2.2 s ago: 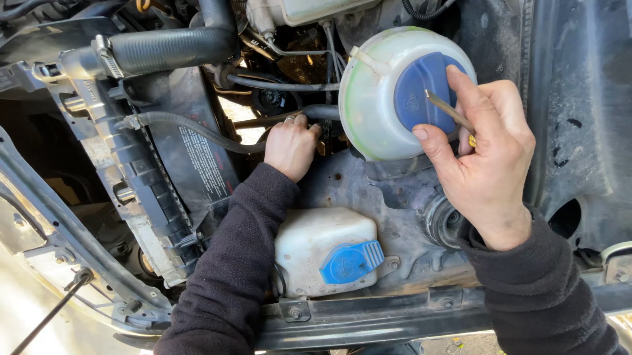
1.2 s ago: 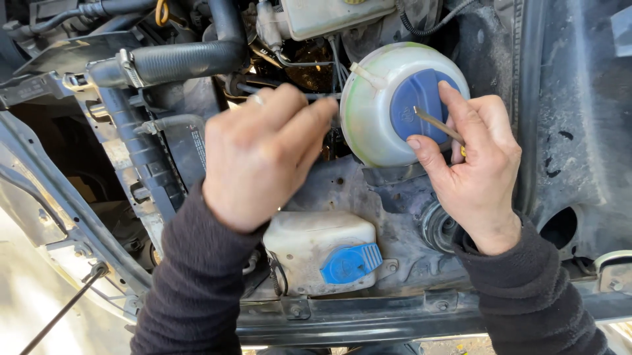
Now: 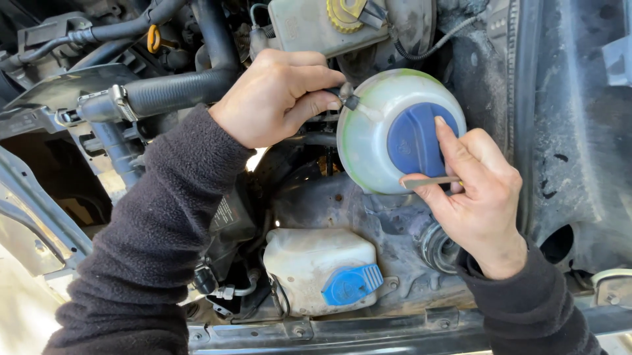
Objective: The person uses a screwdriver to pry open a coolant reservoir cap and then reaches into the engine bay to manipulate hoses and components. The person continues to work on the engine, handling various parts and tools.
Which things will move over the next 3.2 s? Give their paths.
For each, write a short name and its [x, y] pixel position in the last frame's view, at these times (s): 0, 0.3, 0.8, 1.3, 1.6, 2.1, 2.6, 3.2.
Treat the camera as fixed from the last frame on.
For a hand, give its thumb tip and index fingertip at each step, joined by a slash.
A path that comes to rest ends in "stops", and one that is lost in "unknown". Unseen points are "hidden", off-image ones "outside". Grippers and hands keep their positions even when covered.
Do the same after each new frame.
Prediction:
yellow-handled flathead screwdriver: [456, 180] [470, 199] [481, 209] [483, 236] [483, 240] [485, 226] [491, 225] [502, 217]
thin black coolant overflow hose: [334, 94] [354, 111] [364, 108] [379, 126] [388, 122] [271, 110] [262, 85] hidden
left hand: [335, 101]/[339, 77] [353, 124]/[362, 100] [363, 129]/[371, 97] [381, 135]/[357, 127] [388, 138]/[378, 122] [394, 124]/[368, 132] [403, 123]/[388, 109] [378, 120]/[406, 93]
right hand: [405, 180]/[437, 119] [414, 198]/[454, 137] [424, 207]/[463, 143] [424, 219]/[469, 164] [425, 223]/[469, 166] [425, 209]/[467, 151] [430, 203]/[477, 149] [438, 198]/[485, 139]

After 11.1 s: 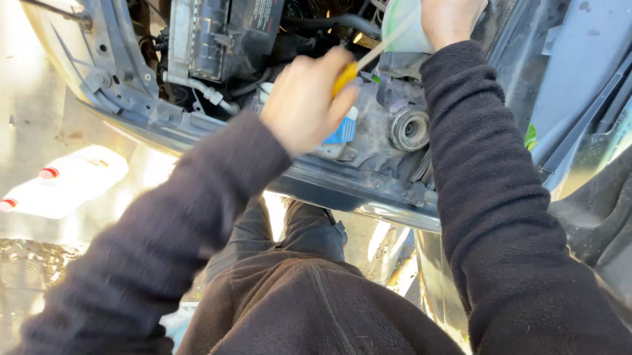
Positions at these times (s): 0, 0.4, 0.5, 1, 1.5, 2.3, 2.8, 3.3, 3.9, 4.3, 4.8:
yellow-handled flathead screwdriver: [361, 63] [265, 271] [256, 290] outside outside outside outside outside outside stops
left hand: [353, 90]/[341, 74] [264, 287]/[261, 276] [257, 306]/[254, 292] outside outside outside outside outside unknown

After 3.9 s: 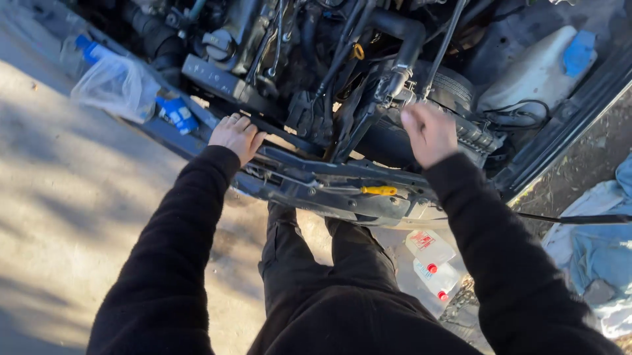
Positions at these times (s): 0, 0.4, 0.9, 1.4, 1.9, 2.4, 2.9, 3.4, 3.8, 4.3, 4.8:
right hand: [405, 115]/[405, 111] [383, 29]/[394, 9] [370, 31]/[384, 26] [373, 30]/[386, 28] [373, 32]/[386, 26] [375, 28]/[387, 29] [373, 28]/[387, 26] [373, 30]/[387, 28] stops

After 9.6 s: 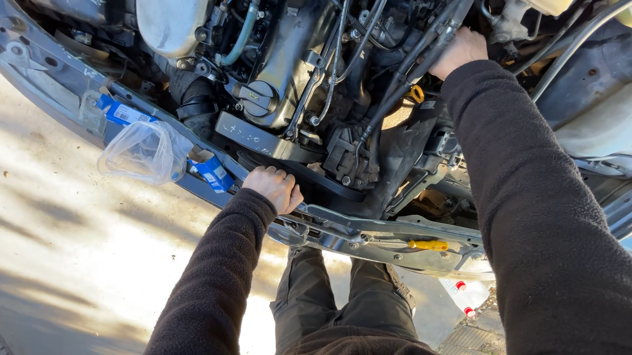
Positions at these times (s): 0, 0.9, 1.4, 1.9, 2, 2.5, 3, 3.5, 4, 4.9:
right hand: [423, 54]/[438, 47] [424, 54]/[440, 48] [425, 64]/[444, 51] [358, 69]/[368, 64] [359, 60]/[359, 61] [360, 54]/[347, 76] stops

